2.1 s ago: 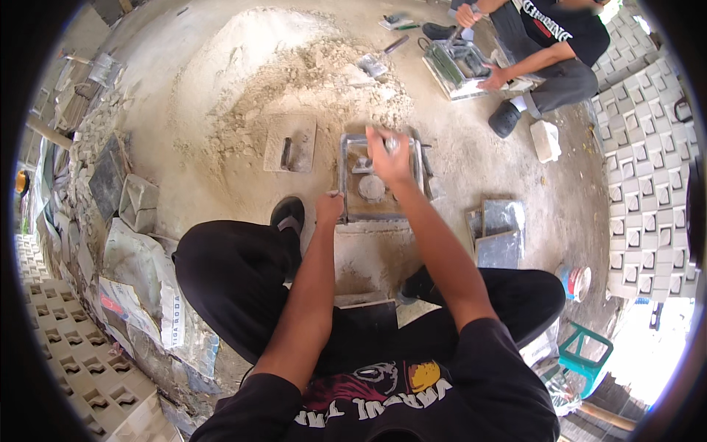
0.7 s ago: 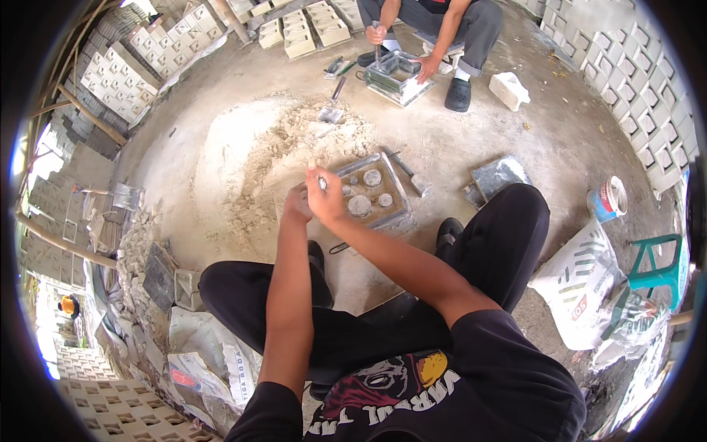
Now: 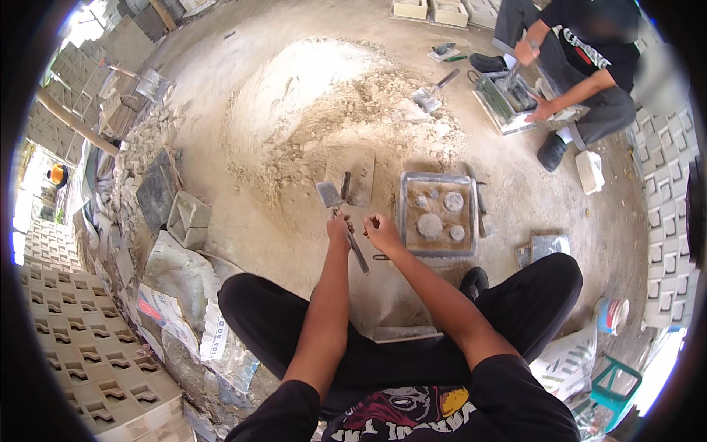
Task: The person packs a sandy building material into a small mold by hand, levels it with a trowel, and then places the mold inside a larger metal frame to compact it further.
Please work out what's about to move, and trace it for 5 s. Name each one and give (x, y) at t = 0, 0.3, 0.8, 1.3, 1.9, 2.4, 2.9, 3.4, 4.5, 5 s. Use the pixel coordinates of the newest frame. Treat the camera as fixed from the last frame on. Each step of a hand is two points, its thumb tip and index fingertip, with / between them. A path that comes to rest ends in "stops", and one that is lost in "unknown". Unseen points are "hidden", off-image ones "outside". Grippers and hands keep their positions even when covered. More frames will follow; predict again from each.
square float trowel with dark handle: (349, 180) (353, 174) (355, 170) (358, 160) (429, 213) (441, 214) (458, 201) (381, 182) (354, 177) (366, 181)
long-handled metal tamper with flat head: (345, 225) (338, 224) (322, 217) (321, 219) (316, 208) stops
left hand: (338, 211)/(340, 212) (338, 216)/(341, 213) (323, 210)/(321, 210) (323, 216)/(319, 216) (389, 194)/(392, 200) (405, 198)/(407, 202) (421, 186)/(423, 187) (340, 179)/(344, 179) (319, 204)/(322, 203) (329, 201)/(331, 202)
right hand: (365, 218)/(368, 222) (352, 183)/(359, 191) (350, 172)/(356, 183) (353, 166)/(361, 178) (418, 203)/(420, 220) (435, 196)/(432, 206) (458, 175)/(456, 177) (369, 165)/(368, 184) (352, 172)/(357, 183) (356, 176)/(367, 185)

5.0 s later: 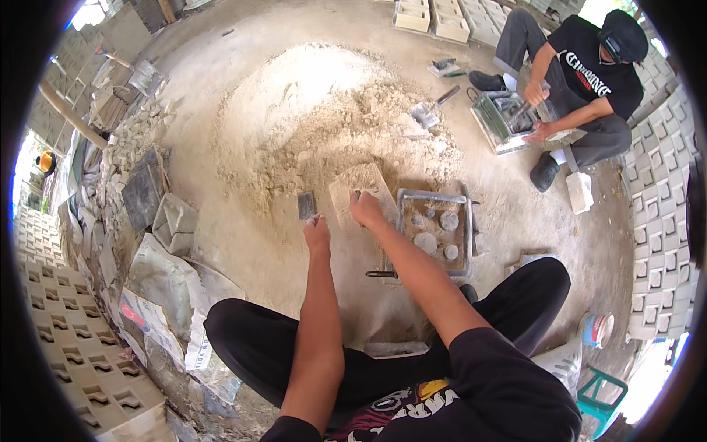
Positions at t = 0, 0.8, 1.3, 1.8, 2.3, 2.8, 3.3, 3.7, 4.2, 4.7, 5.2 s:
square float trowel with dark handle: (362, 196) (400, 186) (459, 207) (463, 208) (401, 203) (350, 202) (347, 208) (352, 202) (379, 206) (503, 235) (492, 239)
left hand: (322, 213)/(323, 214) (347, 205)/(348, 206) (409, 212)/(407, 208) (397, 215)/(394, 213) (346, 200)/(357, 201) (308, 222)/(310, 223) (308, 215)/(308, 214) (308, 213)/(307, 211) (320, 198)/(323, 199) (432, 211)/(431, 209) (455, 219)/(460, 223)
right hand: (351, 189)/(360, 198) (399, 181)/(401, 195) (447, 211)/(456, 216) (443, 221)/(456, 221) (398, 193)/(401, 208) (345, 195)/(348, 206) (341, 205)/(346, 213) (344, 199)/(350, 207) (387, 198)/(387, 212) (503, 233)/(514, 242) (483, 240)/(499, 239)

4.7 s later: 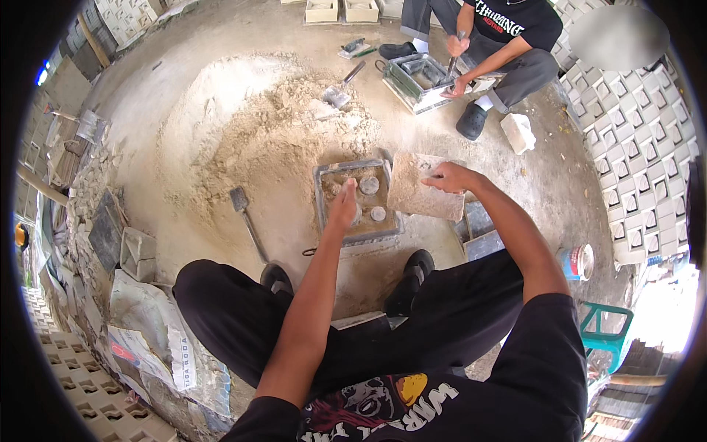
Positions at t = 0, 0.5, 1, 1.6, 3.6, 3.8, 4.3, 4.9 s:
square float trowel with dark handle: (428, 186) (421, 194) (423, 184) (319, 161) (380, 196) (369, 201) (364, 190) (375, 202)
left hand: (349, 180)/(353, 181) (378, 184)/(390, 188) (366, 179)/(378, 185) (261, 178)/(274, 180) (309, 183)/(324, 186) (315, 188)/(328, 192) (316, 189)/(330, 197) (323, 197)/(335, 218)
right hand: (425, 184)/(442, 190) (411, 197)/(429, 193) (401, 184)/(420, 182) (308, 158)/(314, 169) (373, 196)/(395, 197) (363, 201)/(384, 199) (351, 190)/(375, 191) (366, 204)/(388, 203)

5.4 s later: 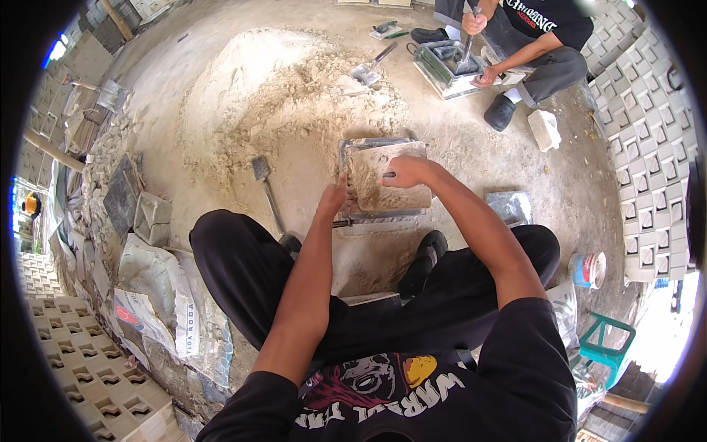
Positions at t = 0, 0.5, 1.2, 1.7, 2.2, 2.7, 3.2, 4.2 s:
square float trowel with dark handle: (390, 177) (419, 166) (418, 143) (342, 148) (311, 160) (296, 156) (384, 192) (389, 212)
left hand: (344, 174)/(353, 193) (352, 172)/(361, 184) (362, 205)/(359, 207) (291, 171)/(298, 169) (274, 181)/(277, 178) (266, 168)/(269, 165) (343, 172)/(349, 179) (357, 205)/(361, 208)
right hand: (381, 182)/(398, 178) (406, 168)/(423, 168) (406, 156)/(421, 152) (336, 141)/(345, 158) (305, 153)/(313, 163) (292, 154)/(301, 165) (378, 192)/(381, 209) (397, 183)/(392, 192)

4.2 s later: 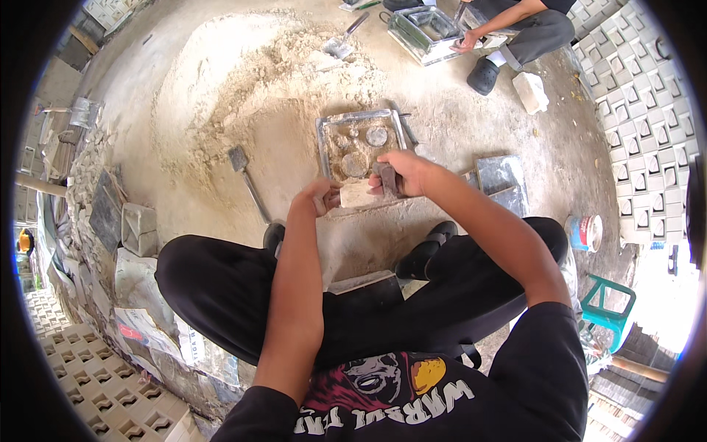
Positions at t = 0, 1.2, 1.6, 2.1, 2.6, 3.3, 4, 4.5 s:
square float trowel with dark handle: (373, 190) (285, 158) (281, 143) (288, 118) (337, 114) (378, 157) (410, 129) (426, 118)
left hand: (339, 185)/(344, 188) (253, 178)/(259, 179) (244, 179)/(248, 180) (245, 170)/(248, 171) (273, 148)/(279, 148) (323, 160)/(330, 171) (349, 157)/(343, 154) (372, 173)/(359, 151)
right hand: (379, 158)/(375, 169) (281, 147)/(279, 158) (277, 137)/(277, 150) (279, 123)/(289, 128) (338, 112)/(356, 121) (376, 169)/(387, 162) (403, 146)/(414, 137) (417, 133)/(430, 130)

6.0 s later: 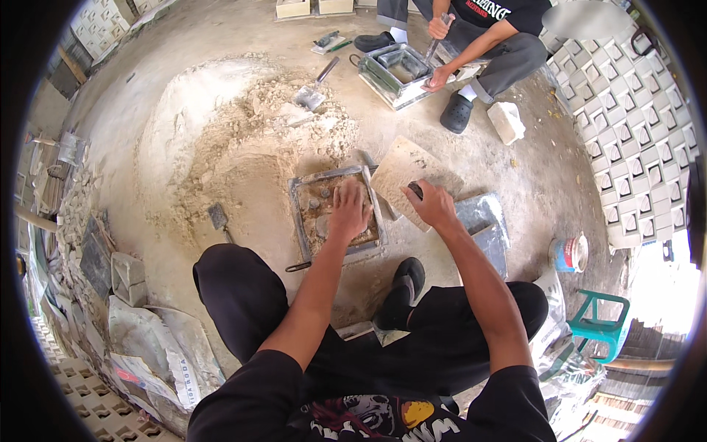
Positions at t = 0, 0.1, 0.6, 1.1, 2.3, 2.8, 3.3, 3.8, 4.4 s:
square float trowel with dark handle: (414, 182) (415, 182) (406, 177) (369, 176) (252, 190) (251, 202) stops
long-handled metal tamper with flat head: (228, 234) (228, 234) (228, 234) (228, 234) (230, 240) (232, 234) (253, 193) (333, 181) (298, 197)
left hand: (367, 205)/(353, 184) (373, 212)/(361, 190) (359, 237)/(357, 215) (310, 222)/(293, 204) (242, 245)/(232, 245) (235, 234)/(235, 237) (248, 166)/(260, 163) (310, 171)/(326, 183) (266, 193)/(257, 188)
right hand: (404, 190)/(418, 191) (407, 190)/(421, 190) (394, 178)/(408, 179) (368, 165)/(380, 179) (258, 197)/(262, 193) (260, 222)/(256, 211) (267, 207)/(261, 183) (315, 142)/(321, 172) (281, 173)/(290, 187)

